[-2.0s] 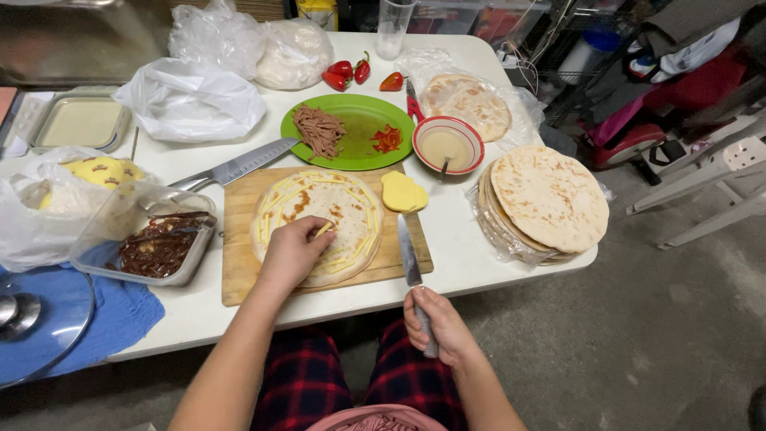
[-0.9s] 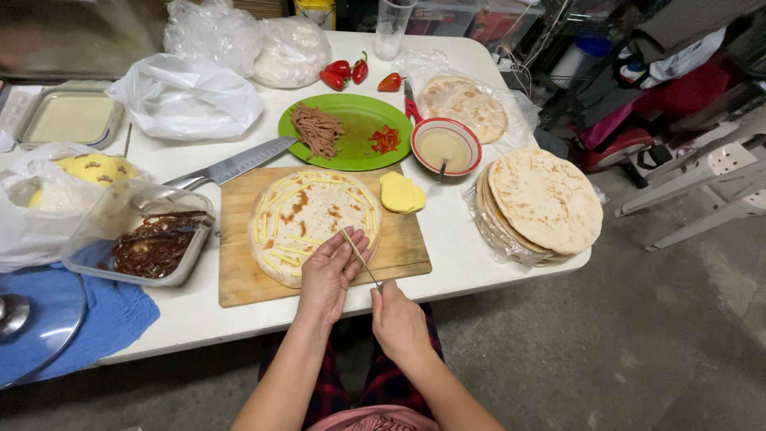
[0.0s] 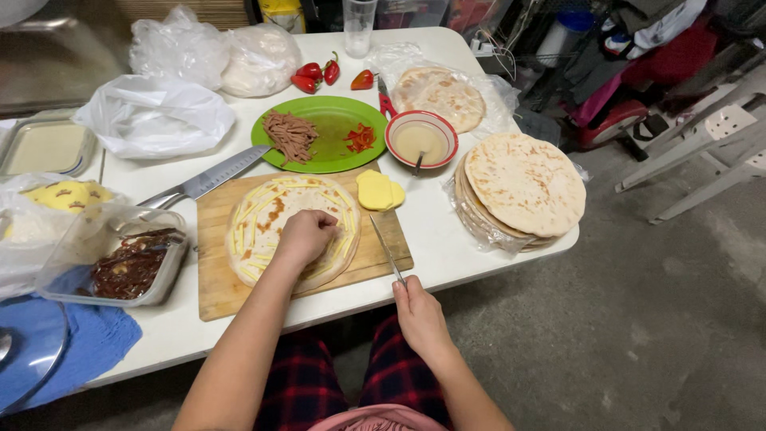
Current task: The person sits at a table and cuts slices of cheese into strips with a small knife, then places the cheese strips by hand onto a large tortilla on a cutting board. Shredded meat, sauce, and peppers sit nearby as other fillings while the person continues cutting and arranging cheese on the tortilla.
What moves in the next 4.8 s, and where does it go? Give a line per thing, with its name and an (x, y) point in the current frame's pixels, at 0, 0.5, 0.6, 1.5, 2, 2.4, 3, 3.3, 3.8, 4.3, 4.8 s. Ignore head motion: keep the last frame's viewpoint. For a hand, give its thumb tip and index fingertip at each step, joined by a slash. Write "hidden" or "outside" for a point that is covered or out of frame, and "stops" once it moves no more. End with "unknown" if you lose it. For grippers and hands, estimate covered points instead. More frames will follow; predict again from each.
small steel knife: (395, 268) (394, 272) (393, 272) (360, 282) (395, 260) (432, 217) (435, 217) (435, 218) (437, 220) (437, 219) (380, 271)
thick yellow cheese slab: (375, 189) (375, 189) (375, 189) (375, 189) (375, 189) (375, 189) (375, 189) (375, 189) (378, 185) (338, 196) (310, 250)
left hand: (335, 230)/(333, 223) (334, 232)/(332, 223) (333, 233)/(332, 222) (331, 241)/(340, 230) (325, 221)/(327, 215) (321, 216)/(329, 212) (305, 198)/(318, 188) (331, 202)/(333, 194) (392, 194)/(360, 163) (331, 191)/(334, 179) (317, 246)/(314, 219)
right hand: (397, 284)/(404, 290) (395, 286)/(403, 294) (394, 286)/(402, 294) (372, 287)/(363, 306) (401, 265)/(392, 280) (438, 219)/(423, 229) (440, 219)/(424, 229) (440, 220)/(425, 230) (440, 221)/(425, 230) (439, 221)/(424, 230) (385, 285)/(387, 295)

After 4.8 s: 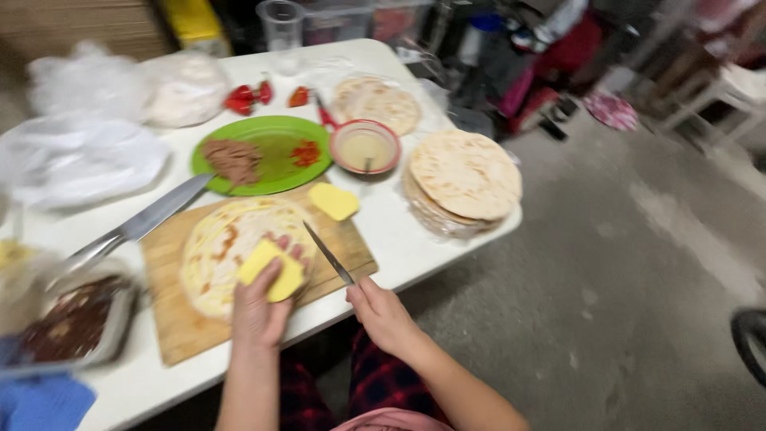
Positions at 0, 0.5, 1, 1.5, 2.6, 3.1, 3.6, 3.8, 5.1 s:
small steel knife: (346, 278) (331, 296) (340, 285) (400, 258) (306, 313) (315, 304) (317, 306) (316, 300) (372, 224)
thick yellow cheese slab: (272, 271) (283, 279) (296, 272) (329, 211) (326, 200) stops
thin cheese strip: hidden hidden (309, 256) hidden hidden (279, 285) (284, 284) (281, 281) hidden
left hand: (279, 265)/(271, 239) (290, 268)/(287, 248) (306, 263)/(301, 243) (343, 205)/(330, 191) (255, 284)/(263, 270) (271, 284)/(272, 270) (276, 284)/(279, 269) (273, 283)/(275, 268) (255, 215)/(265, 208)
right hand: (353, 291)/(356, 300) (334, 308)/(344, 308) (340, 296)/(351, 297) (403, 268)/(401, 282) (320, 316)/(320, 340) (315, 315)/(329, 315) (316, 315)/(332, 314) (318, 309)/(332, 307) (378, 224)/(368, 241)

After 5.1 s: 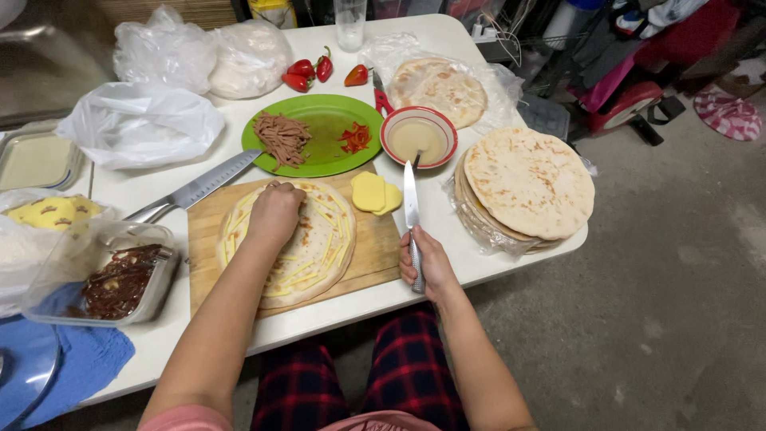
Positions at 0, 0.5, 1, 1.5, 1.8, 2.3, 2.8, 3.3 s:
small steel knife: (412, 225) (348, 263) (325, 294) (326, 293) (336, 273) (368, 242) (360, 248) (312, 276)
thin cheese strip: hidden (282, 252) (295, 267) (293, 266) (294, 260) (289, 259) (284, 257) (279, 256)
left hand: (294, 200)/(305, 194) (272, 249)/(280, 233) (286, 263)/(289, 244) (287, 266)/(291, 245) (289, 256)/(294, 242) (261, 217)/(259, 210) (261, 219)/(262, 210) (270, 240)/(276, 232)
right hand: (418, 226)/(405, 243) (356, 274)/(355, 286) (323, 305)/(341, 309) (324, 303)/(342, 305) (341, 284)/(356, 285) (371, 248)/(368, 267) (363, 255)/(359, 274) (324, 277)/(320, 301)

